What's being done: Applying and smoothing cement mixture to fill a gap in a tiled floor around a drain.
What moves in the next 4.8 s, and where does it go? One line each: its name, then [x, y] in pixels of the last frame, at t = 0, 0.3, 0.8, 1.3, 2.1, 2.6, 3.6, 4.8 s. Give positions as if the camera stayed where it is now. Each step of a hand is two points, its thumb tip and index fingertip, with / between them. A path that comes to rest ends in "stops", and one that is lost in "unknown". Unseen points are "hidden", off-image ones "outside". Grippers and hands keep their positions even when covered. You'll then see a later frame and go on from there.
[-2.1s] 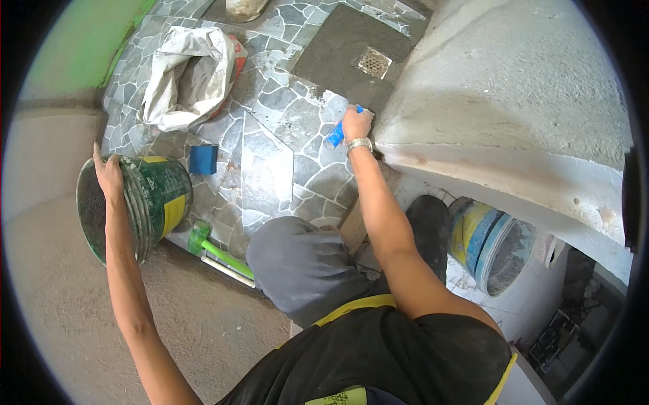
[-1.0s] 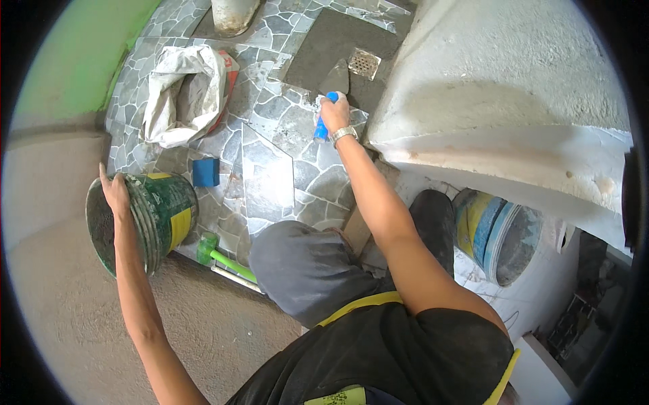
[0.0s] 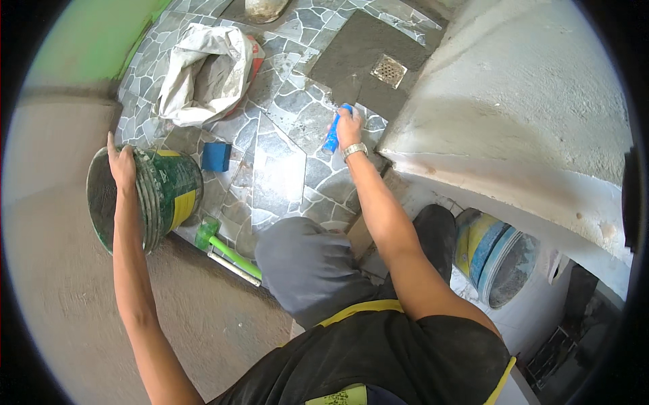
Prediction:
blue-handled trowel: [346, 108] [325, 109] [327, 113] [373, 117] [382, 110] [387, 101] [382, 66] [366, 129]
right hand: [340, 107]/[339, 107] [323, 110]/[324, 107] [323, 116]/[333, 108] [362, 118]/[378, 113] [371, 109]/[383, 109] [373, 102]/[391, 102] [368, 69]/[386, 74] [354, 132]/[362, 136]

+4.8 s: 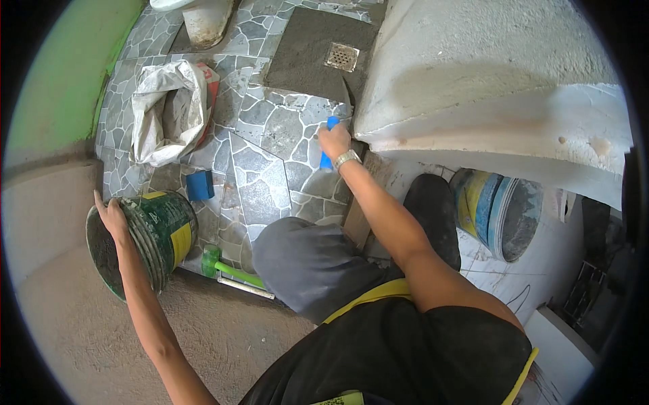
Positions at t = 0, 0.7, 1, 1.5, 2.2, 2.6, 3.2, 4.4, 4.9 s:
blue-handled trowel: [334, 119] [346, 94] [347, 90] [348, 87] [345, 97] [348, 89] [294, 97] [362, 44] [325, 92]
right hand: [323, 126]/[332, 127] [332, 101]/[349, 101] [331, 95]/[348, 96] [334, 91]/[346, 94] [337, 97]/[340, 105] [336, 93]/[348, 97] [292, 101]/[302, 100] [350, 43]/[364, 48] [315, 92]/[319, 99]

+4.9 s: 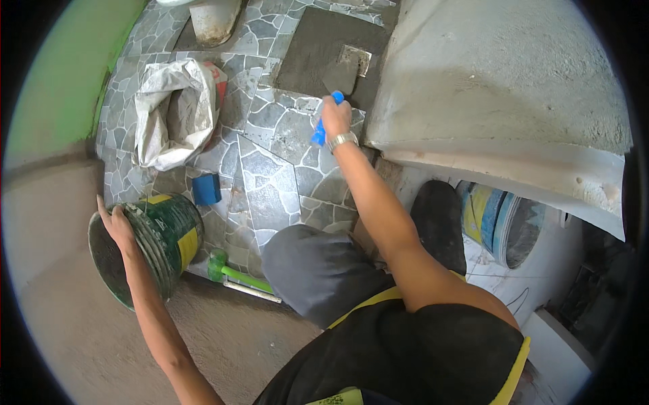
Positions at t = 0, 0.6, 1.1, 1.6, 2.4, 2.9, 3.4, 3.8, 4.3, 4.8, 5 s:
blue-handled trowel: [337, 96] [330, 90] [347, 126] [313, 108] [326, 102] [311, 98] [310, 96] [323, 72] [295, 79] [286, 87] [289, 89]
right hand: [327, 96]/[330, 103] [322, 99]/[331, 108] [334, 133]/[343, 137] [304, 112]/[313, 112] [318, 101]/[318, 106] [311, 95]/[307, 100] [306, 94]/[304, 100] [322, 61]/[316, 69] [301, 69]/[291, 79] [288, 76]/[281, 89] [292, 80]/[286, 93]

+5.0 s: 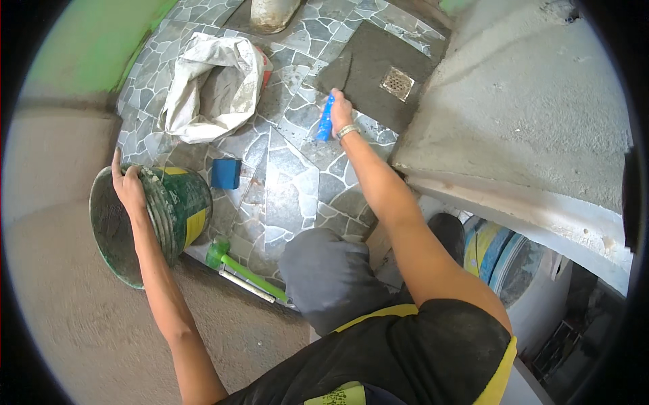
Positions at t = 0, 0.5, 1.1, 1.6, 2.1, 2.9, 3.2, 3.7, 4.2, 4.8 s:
blue-handled trowel: [332, 95] [320, 112] [324, 132] [378, 148] [367, 134] [375, 143] [373, 191] [537, 308] [506, 282] [507, 290]
left hand: [135, 167]/[120, 147] [133, 165]/[119, 146] [133, 163]/[118, 144] [132, 162]/[117, 144] [131, 162]/[117, 143] [132, 160]/[118, 142] [131, 151]/[119, 137] [136, 146]/[130, 146] [155, 187]/[148, 186] [162, 179]/[161, 177]
right hand: [336, 87]/[327, 99] [317, 111]/[315, 120] [322, 130]/[322, 141] [370, 147]/[378, 151] [357, 136]/[363, 139] [366, 144]/[382, 141] [376, 204]/[384, 195] [527, 312]/[534, 308] [500, 272]/[504, 269] unknown

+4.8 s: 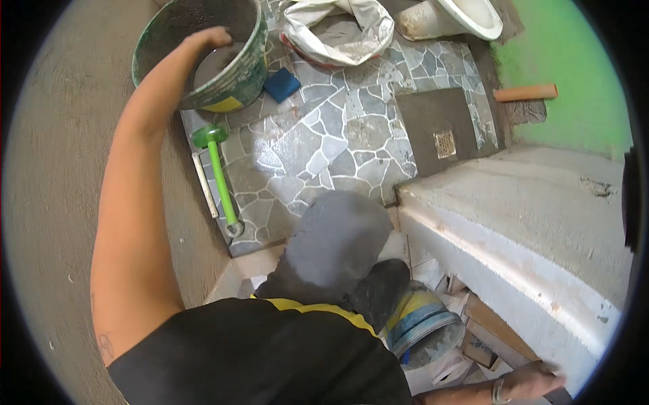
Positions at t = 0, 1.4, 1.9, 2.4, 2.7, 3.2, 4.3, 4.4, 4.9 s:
blue sponge: [282, 85] [206, 56] [200, 61] outside [407, 93] [456, 98] hidden hidden hidden
left hand: [232, 41]/[229, 40] [213, 39]/[221, 33] [211, 40]/[218, 43] outside [420, 100]/[416, 93] [447, 97]/[448, 94] [453, 95]/[448, 93] [461, 94]/[458, 92] [455, 111]/[453, 105]
right hand: [561, 383]/[574, 363] [556, 384]/[557, 382] unknown

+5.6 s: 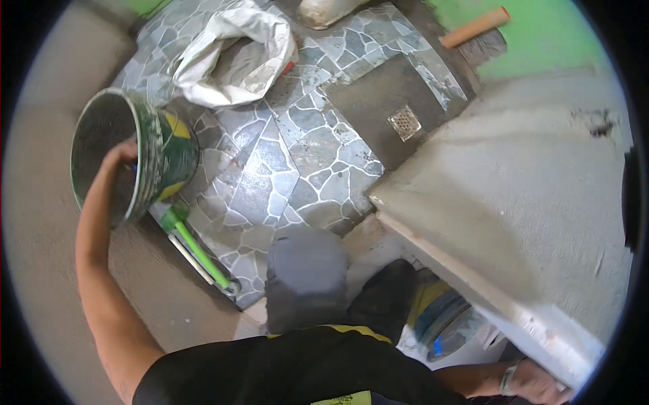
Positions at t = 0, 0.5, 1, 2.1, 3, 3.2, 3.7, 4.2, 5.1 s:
blue sponge: [133, 164] [121, 160] [252, 76] [399, 84] hidden hidden [161, 174] stops
left hand: [143, 136]/[143, 128] [126, 137]/[135, 137] [271, 55]/[281, 48] [391, 86]/[390, 84] [102, 143]/[84, 140] [206, 139]/[202, 124] [226, 116]/[211, 107] stops

